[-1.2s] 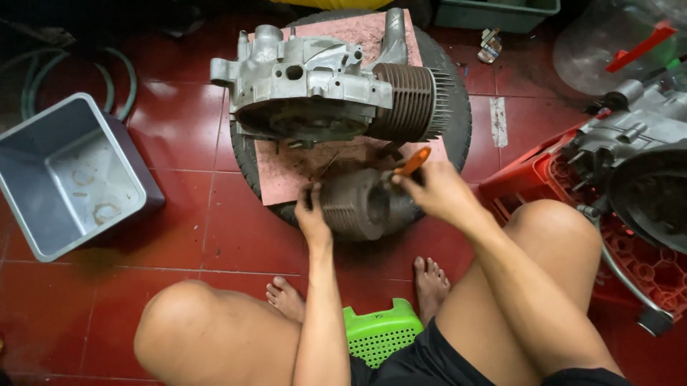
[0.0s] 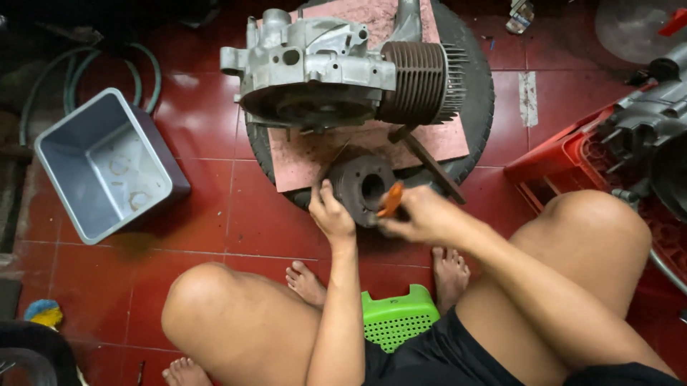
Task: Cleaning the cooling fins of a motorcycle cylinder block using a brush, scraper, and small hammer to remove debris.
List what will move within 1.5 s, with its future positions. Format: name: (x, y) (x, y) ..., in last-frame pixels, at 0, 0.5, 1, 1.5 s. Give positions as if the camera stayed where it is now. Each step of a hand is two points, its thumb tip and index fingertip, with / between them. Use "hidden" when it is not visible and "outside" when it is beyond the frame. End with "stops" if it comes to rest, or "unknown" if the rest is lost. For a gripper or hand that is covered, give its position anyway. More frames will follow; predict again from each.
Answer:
orange-handled brush: (389, 204) (393, 193) (417, 152) (433, 141)
small hammer: (427, 161) (427, 161) (427, 161) (417, 176)
left hand: (324, 178)/(328, 174) (338, 176)/(326, 171) (376, 197)/(322, 188) (360, 209)/(313, 194)
right hand: (380, 222)/(379, 213) (378, 206)/(373, 196) (409, 165)/(410, 153) (411, 145)/(408, 132)

